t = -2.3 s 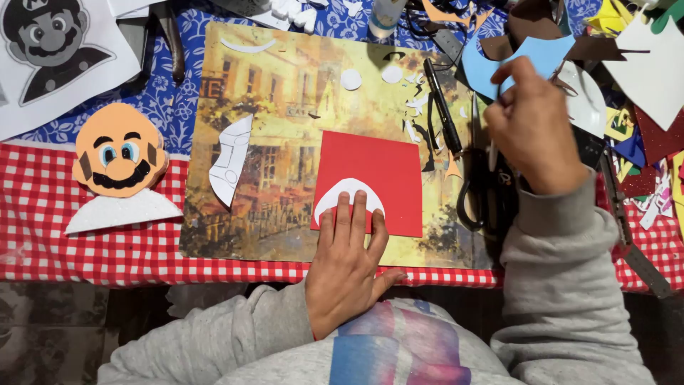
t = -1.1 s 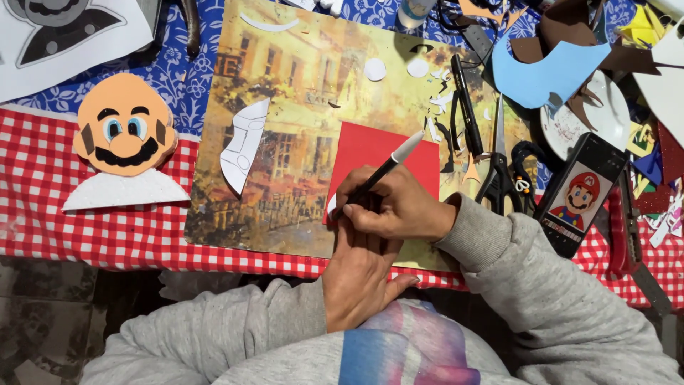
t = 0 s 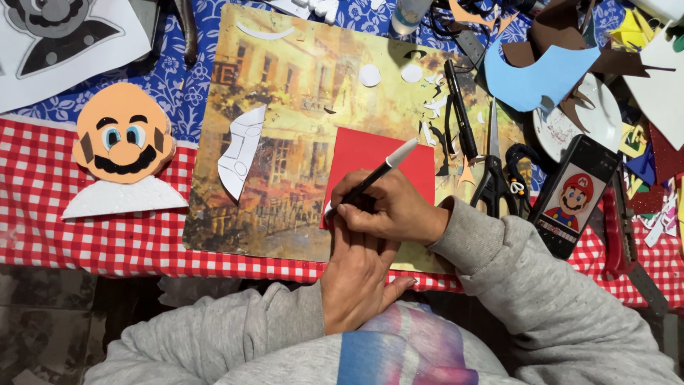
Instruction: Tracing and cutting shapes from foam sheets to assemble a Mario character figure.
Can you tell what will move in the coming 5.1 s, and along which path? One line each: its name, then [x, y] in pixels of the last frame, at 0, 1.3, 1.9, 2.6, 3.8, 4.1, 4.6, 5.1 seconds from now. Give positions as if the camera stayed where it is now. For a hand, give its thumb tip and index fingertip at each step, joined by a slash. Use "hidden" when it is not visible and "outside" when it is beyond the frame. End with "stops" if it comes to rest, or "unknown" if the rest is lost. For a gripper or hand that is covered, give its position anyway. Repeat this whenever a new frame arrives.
black marker with white cap: [372, 178] [387, 159] [400, 147] [411, 141] [426, 212] [447, 199] [434, 181] [437, 181]
white paper hat template: [329, 207] [339, 201] [343, 196] [350, 191] [364, 189] [364, 188] [359, 188] [359, 188]
left hand: [412, 283]/[388, 220] [411, 282]/[382, 233] [413, 279]/[380, 235] [413, 273]/[384, 232] [390, 248]/[387, 226] [391, 248]/[389, 222] [387, 256]/[386, 228] [386, 256]/[391, 223]
right hand: [345, 213]/[339, 203] [356, 187]/[351, 181] [366, 174]/[362, 168] [375, 165]/[374, 163] [402, 195]/[398, 179] [411, 179]/[408, 154] [390, 188]/[388, 177] [392, 185]/[393, 176]

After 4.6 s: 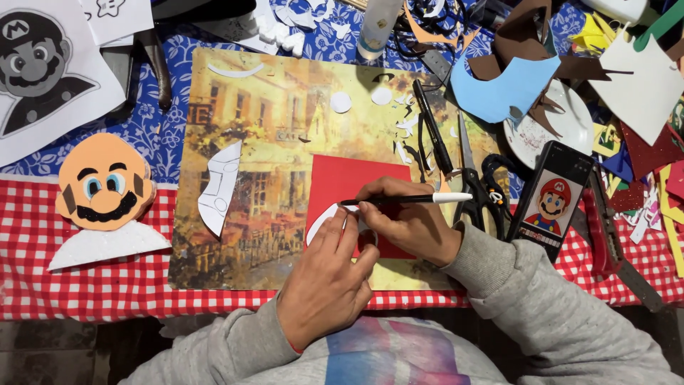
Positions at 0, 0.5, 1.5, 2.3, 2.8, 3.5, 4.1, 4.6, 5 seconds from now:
black marker with white cap: [406, 199] [409, 199] [425, 211] [431, 248] [429, 268] [441, 251] [440, 248] [452, 240] [442, 232]
white paper hat template: [336, 213] [335, 213] [343, 211] [345, 210] [346, 211] [369, 226] [370, 226] [371, 226] [367, 221]
left hand: [368, 277]/[365, 249] [368, 277]/[369, 243] [358, 272]/[366, 229] [361, 263]/[366, 230] [362, 262]/[365, 232] [370, 240]/[364, 233] [369, 242]/[364, 234] [368, 241]/[363, 235] [361, 244]/[366, 235]
right hand: [364, 209]/[363, 199] [367, 206]/[368, 197] [383, 211]/[384, 204] [392, 240]/[392, 228] [392, 255]/[395, 248] [399, 249]/[398, 240] [396, 250]/[396, 245] [406, 241]/[405, 238] [397, 238]/[397, 236]

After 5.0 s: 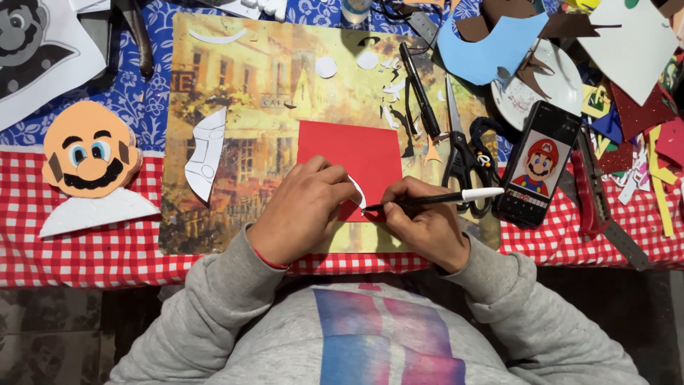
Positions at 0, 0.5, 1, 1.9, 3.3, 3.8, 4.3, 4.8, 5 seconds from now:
black marker with white cap: [433, 199] [431, 202] [430, 204] [429, 192] [407, 178] [424, 196] [409, 195] [401, 191] [393, 190]
white paper hat template: [356, 189] [357, 190] [356, 190] [347, 187] [345, 181] [339, 185] [331, 186] stops
left hand: [350, 212]/[355, 203] [345, 213]/[355, 203] [345, 213]/[354, 203] [325, 203]/[342, 173] [322, 194]/[344, 167] [319, 200]/[344, 169] [310, 208]/[337, 169] [319, 200]/[337, 168] [318, 200]/[338, 167]
right hand: [387, 206]/[387, 205] [386, 207]/[386, 204] [385, 214]/[384, 211] [386, 203]/[385, 202] [366, 190]/[365, 186] [386, 188]/[384, 184] [371, 197]/[371, 194] [363, 193]/[362, 188] [355, 192]/[356, 188]

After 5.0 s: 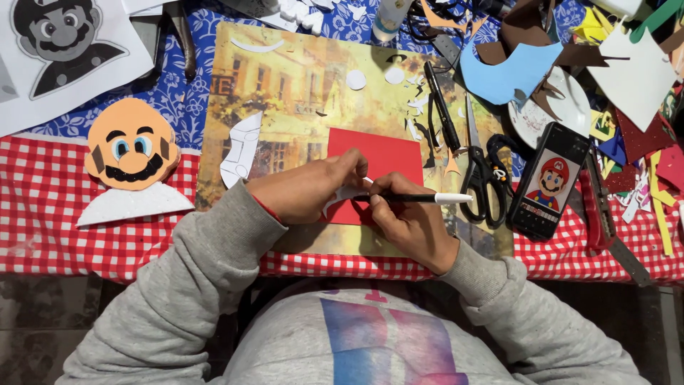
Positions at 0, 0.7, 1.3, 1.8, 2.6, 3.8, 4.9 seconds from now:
black marker with white cap: [410, 198] [397, 198] [404, 194] [392, 199] [390, 200] [388, 200] [473, 195]
left hand: [336, 205]/[358, 173] [322, 213]/[355, 181] [321, 216]/[357, 180] [320, 216]/[354, 183] [323, 215]/[357, 182] [323, 218]/[355, 186] [330, 209]/[356, 172]
right hand: [373, 199]/[374, 194] [361, 203]/[362, 199] [366, 197]/[367, 195] [357, 204]/[357, 201] [354, 208]/[354, 204] [353, 209]/[353, 205] [434, 185]/[415, 176]

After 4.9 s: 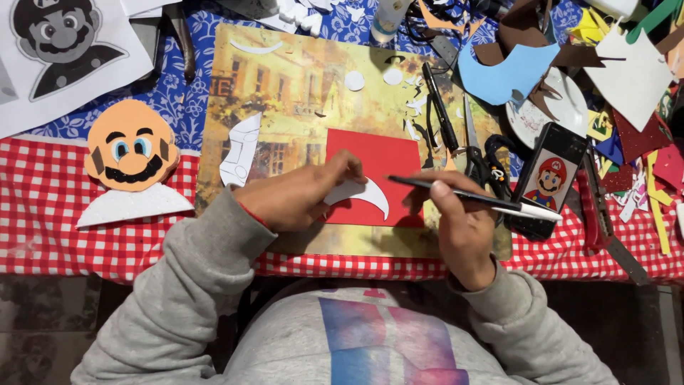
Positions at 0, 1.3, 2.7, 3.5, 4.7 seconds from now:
black marker with white cap: [473, 197] [388, 208] [444, 238] [469, 220] [408, 236]
white paper hat template: [356, 191] [364, 168] [393, 200] [393, 195] [363, 197]
red foam sheet: [372, 179] [366, 179] [346, 192] [346, 192] [347, 177]
left hand: [332, 211]/[357, 174] [339, 270]/[349, 246] [378, 215]/[373, 214] [364, 196]/[358, 174] [348, 254]/[344, 172]
right hand: [435, 188]/[416, 178] [379, 208]/[363, 168] [399, 230]/[424, 207] [430, 190]/[457, 189] [392, 228]/[405, 217]

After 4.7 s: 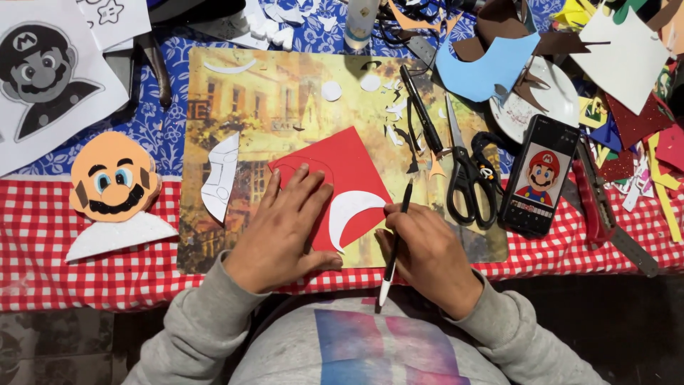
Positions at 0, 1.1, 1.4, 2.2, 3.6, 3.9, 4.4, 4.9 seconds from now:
black marker with white cap: [397, 243] [359, 276] [359, 302] [370, 310] [393, 235] [406, 233] [408, 227] [428, 241]
white paper hat template: [348, 206] [344, 215] [341, 225] [334, 246] [347, 221] stops
red foam sheet: [330, 188] [337, 191] [336, 193] [330, 209] stops
left hand: [339, 265]/[327, 184] [337, 282]/[329, 181] [335, 268]/[314, 162] [301, 226]/[312, 181] [313, 261]/[333, 235] stops
right hand: [380, 235]/[391, 223] [334, 295]/[345, 260] [341, 291]/[341, 280] [355, 307]/[355, 298] [362, 223]/[383, 217] [376, 220]/[388, 216] [370, 225]/[390, 215] [396, 229]/[414, 229]

